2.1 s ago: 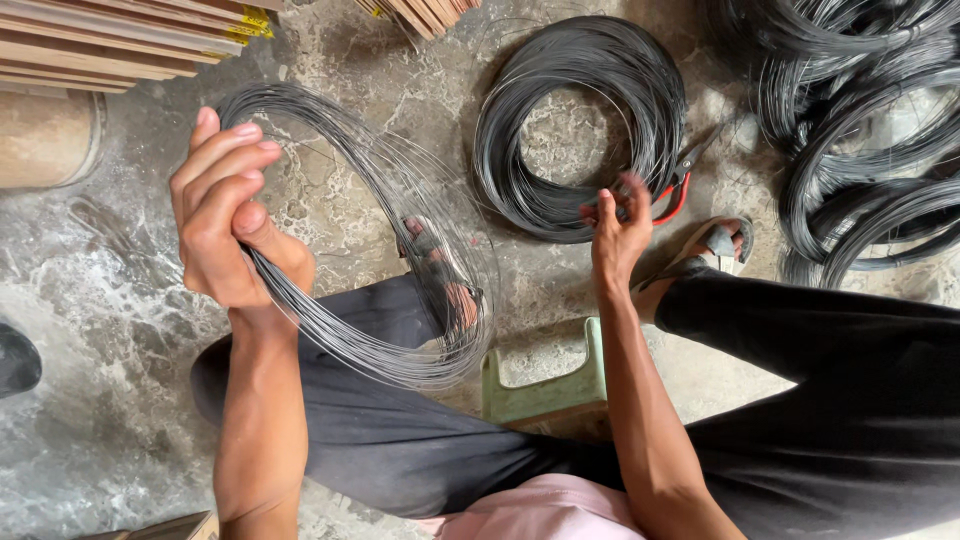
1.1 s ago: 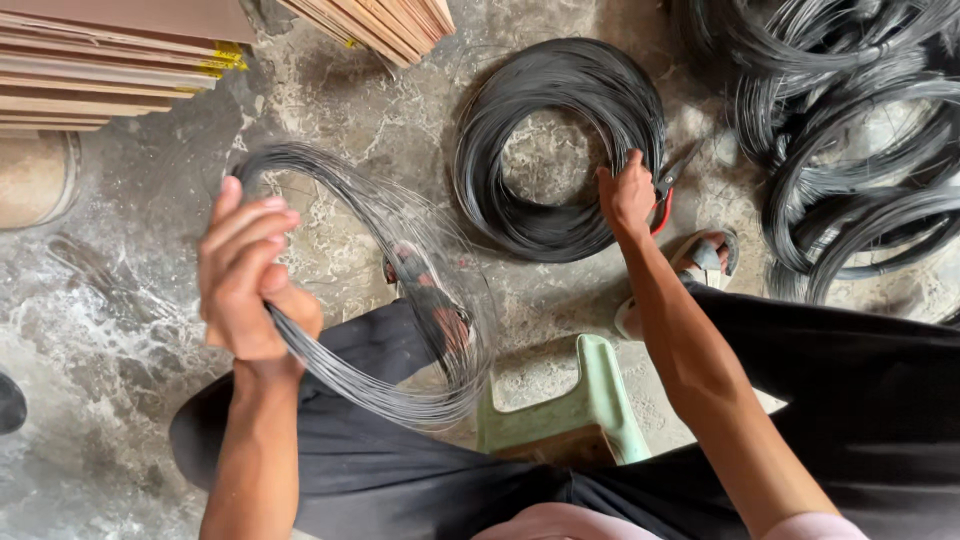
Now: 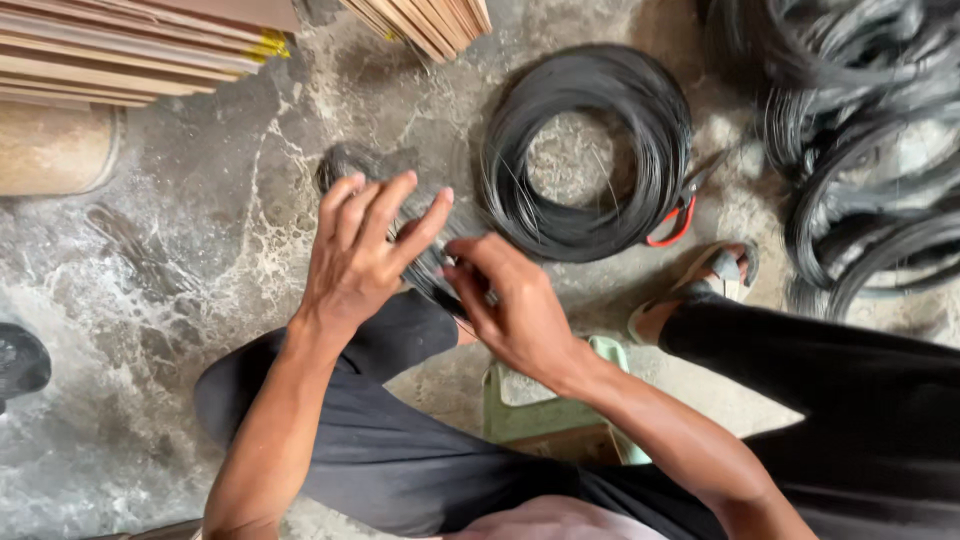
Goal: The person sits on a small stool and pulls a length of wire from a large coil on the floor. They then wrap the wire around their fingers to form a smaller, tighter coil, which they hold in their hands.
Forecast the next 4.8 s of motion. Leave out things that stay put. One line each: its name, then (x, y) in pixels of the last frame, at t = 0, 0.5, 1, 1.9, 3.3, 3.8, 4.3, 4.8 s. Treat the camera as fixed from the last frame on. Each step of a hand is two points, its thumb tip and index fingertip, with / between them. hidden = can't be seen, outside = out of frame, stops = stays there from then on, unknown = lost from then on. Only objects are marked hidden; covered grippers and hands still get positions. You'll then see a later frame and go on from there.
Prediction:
small coil of thin grey wire: (413, 240) (429, 242) (453, 237) (472, 232) (489, 245) (494, 296) (467, 272) (459, 287)
left hand: (424, 218)/(446, 193) (446, 216)/(444, 201) (449, 213)/(472, 194) (469, 228)/(485, 217) (503, 166)/(485, 144) (490, 256)/(496, 214) (468, 256)/(467, 231) (448, 267)/(445, 256)
right hand: (446, 270)/(445, 257) (563, 196)/(570, 175) (540, 183)/(528, 190) (480, 281)/(512, 218) (462, 322)/(489, 334) (446, 308)/(461, 301) (586, 192)/(636, 144) (521, 244)/(505, 236)

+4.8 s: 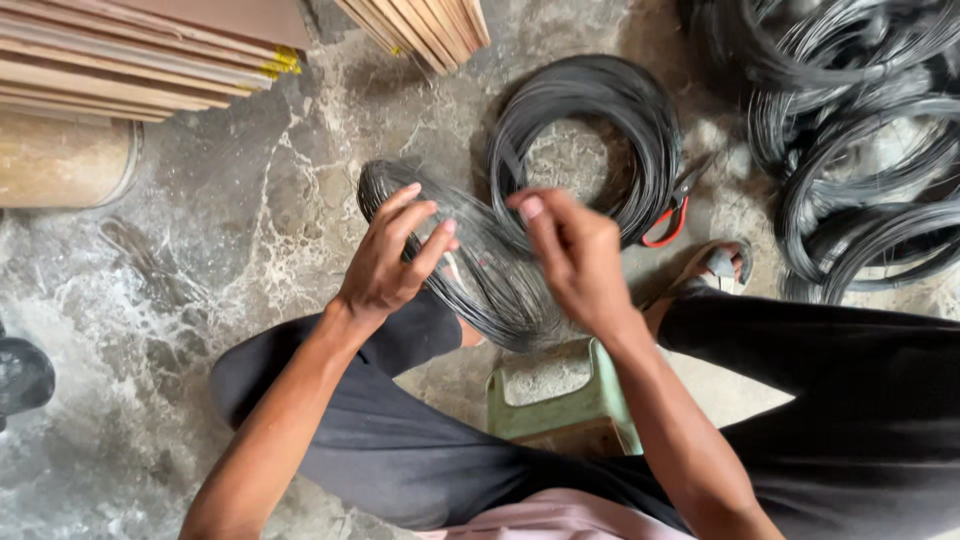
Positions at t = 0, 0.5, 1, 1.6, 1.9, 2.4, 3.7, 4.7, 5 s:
small coil of thin grey wire: (465, 252) (451, 253) (438, 254) (445, 263) (441, 259) (461, 239) (426, 319) (434, 260) (471, 252)
left hand: (454, 237)/(452, 220) (444, 236)/(443, 213) (435, 237)/(434, 211) (442, 236)/(438, 220) (441, 238)/(435, 222) (468, 234)/(476, 211) (370, 312)/(378, 277) (426, 244)/(414, 212) (475, 247)/(491, 220)
right hand: (522, 210)/(507, 204) (578, 190)/(684, 126) (537, 201)/(543, 202) (530, 221)/(620, 173) (613, 191)/(630, 176) (487, 303)/(474, 293) (401, 414)/(403, 351) (613, 180)/(615, 184) (573, 185)/(561, 188)

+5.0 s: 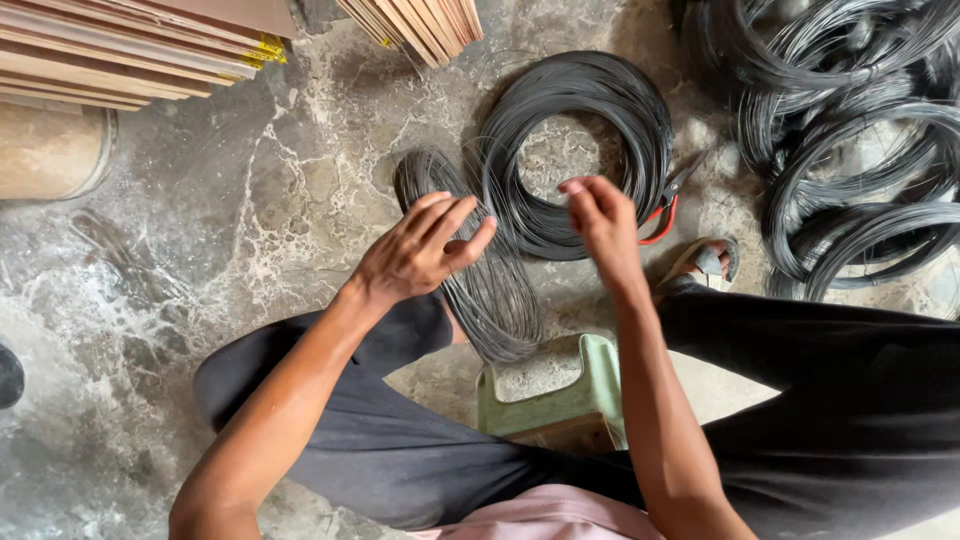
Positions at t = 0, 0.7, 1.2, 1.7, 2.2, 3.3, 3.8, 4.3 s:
small coil of thin grey wire: (468, 255) (476, 251) (451, 227) (460, 237) (488, 246) (482, 245) (477, 251) (466, 241)
left hand: (472, 250)/(489, 222) (485, 241)/(484, 218) (479, 218)/(467, 192) (485, 227)/(481, 186) (495, 239)/(508, 218) (491, 239)/(523, 220) (478, 222)/(485, 220) (465, 214)/(471, 220)
right hand: (569, 187)/(557, 189) (596, 197)/(661, 173) (491, 299)/(513, 270) (547, 260)/(563, 254) (493, 229)/(492, 229) (554, 256)/(562, 229) (597, 169)/(591, 186) (706, 123)/(690, 119)

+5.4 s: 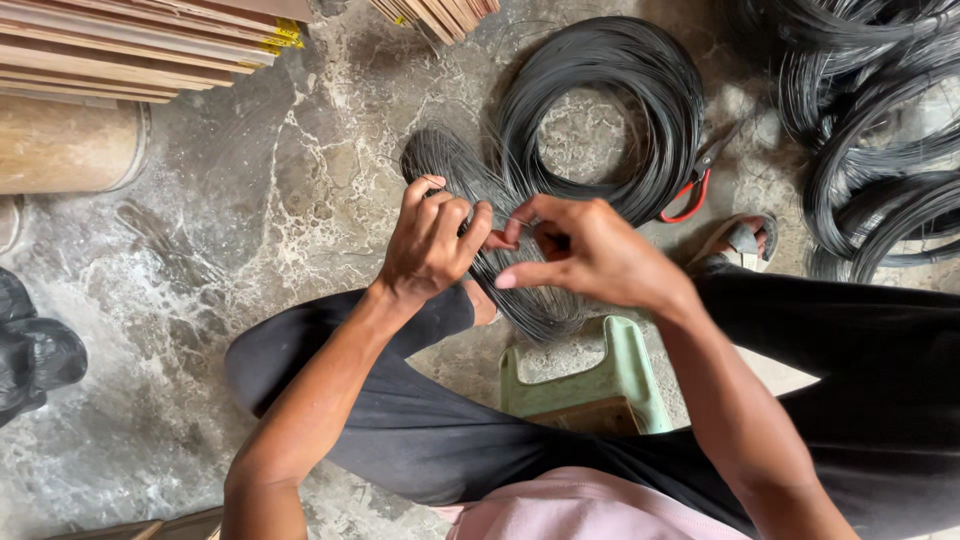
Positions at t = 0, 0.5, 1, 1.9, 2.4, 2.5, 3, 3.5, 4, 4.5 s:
small coil of thin grey wire: (492, 233) (491, 239) (470, 230) (489, 235) (484, 206) (487, 205) (492, 226) (478, 221) (474, 218) (479, 251)
left hand: (508, 233)/(476, 206) (521, 249)/(499, 222) (499, 211)/(479, 178) (524, 262)/(492, 227) (488, 208)/(478, 177) (482, 199)/(467, 165) (496, 227)/(498, 215) (476, 252)/(470, 222) (482, 254)/(496, 206) (487, 264)/(499, 220)
right hand: (505, 287)/(509, 247) (650, 92)/(638, 91) (521, 269)/(509, 262) (636, 84)/(640, 83) (534, 226)/(516, 216) (505, 254)/(491, 223) (476, 288)/(487, 268) (634, 154)/(656, 133) (611, 159)/(643, 138) (600, 155)/(614, 154)

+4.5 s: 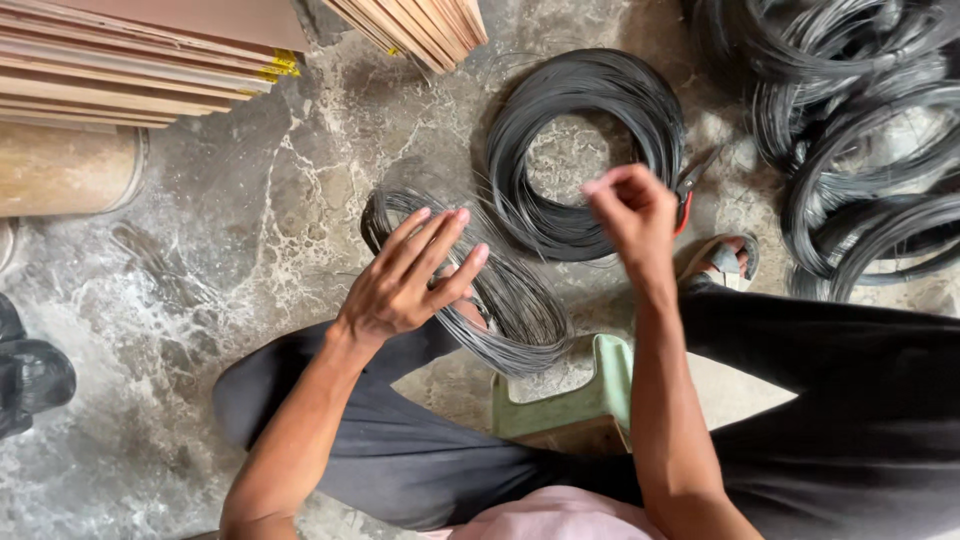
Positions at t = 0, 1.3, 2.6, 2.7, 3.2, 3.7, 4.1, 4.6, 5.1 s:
small coil of thin grey wire: (465, 279) (458, 262) (455, 220) (456, 215) (456, 252) (445, 250) (429, 244) (432, 252) (443, 238)
left hand: (472, 291)/(484, 250) (469, 266)/(465, 234) (456, 238)/(416, 230) (457, 234)/(417, 226) (471, 256)/(446, 218) (467, 237)/(447, 206) (446, 209)/(407, 213) (457, 240)/(463, 212) (419, 244)/(434, 210)
right hand: (582, 184)/(595, 183) (566, 172)/(559, 175) (616, 168)/(643, 149) (619, 165)/(639, 161) (607, 143)/(617, 149) (488, 248)/(480, 240) (476, 291)/(480, 269) (453, 309)/(455, 289) (600, 196)/(595, 200)

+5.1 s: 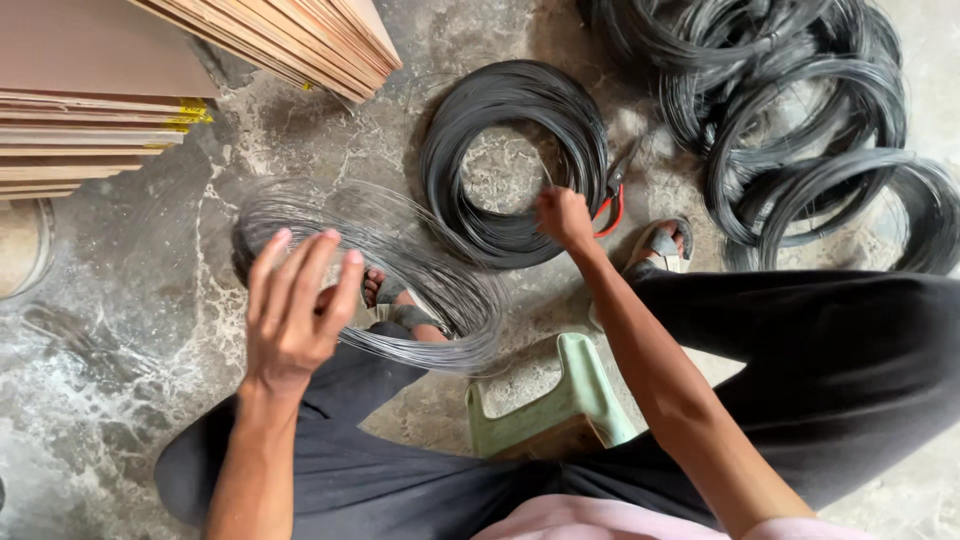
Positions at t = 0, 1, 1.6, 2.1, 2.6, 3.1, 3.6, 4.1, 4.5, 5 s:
small coil of thin grey wire: (369, 276) (370, 244) (360, 228) (348, 315) (364, 307) (362, 295) (366, 285) (379, 244) (397, 235) (396, 282)
left hand: (345, 286)/(355, 250) (352, 257)/(371, 232) (352, 248)/(369, 228) (346, 334)/(332, 305) (364, 298)/(373, 278) (353, 285)/(368, 286) (338, 305)/(363, 291) (373, 254)/(392, 251) (402, 250)/(408, 241) (395, 276)/(407, 264)
right hand: (535, 202)/(532, 207) (544, 159)/(552, 165) (556, 141)/(565, 140) (549, 125)/(558, 134) (394, 330)/(379, 318) (390, 329)/(383, 330) (527, 145)/(546, 134) (543, 156)/(555, 138) (553, 153)/(563, 143) (444, 246)/(446, 240)

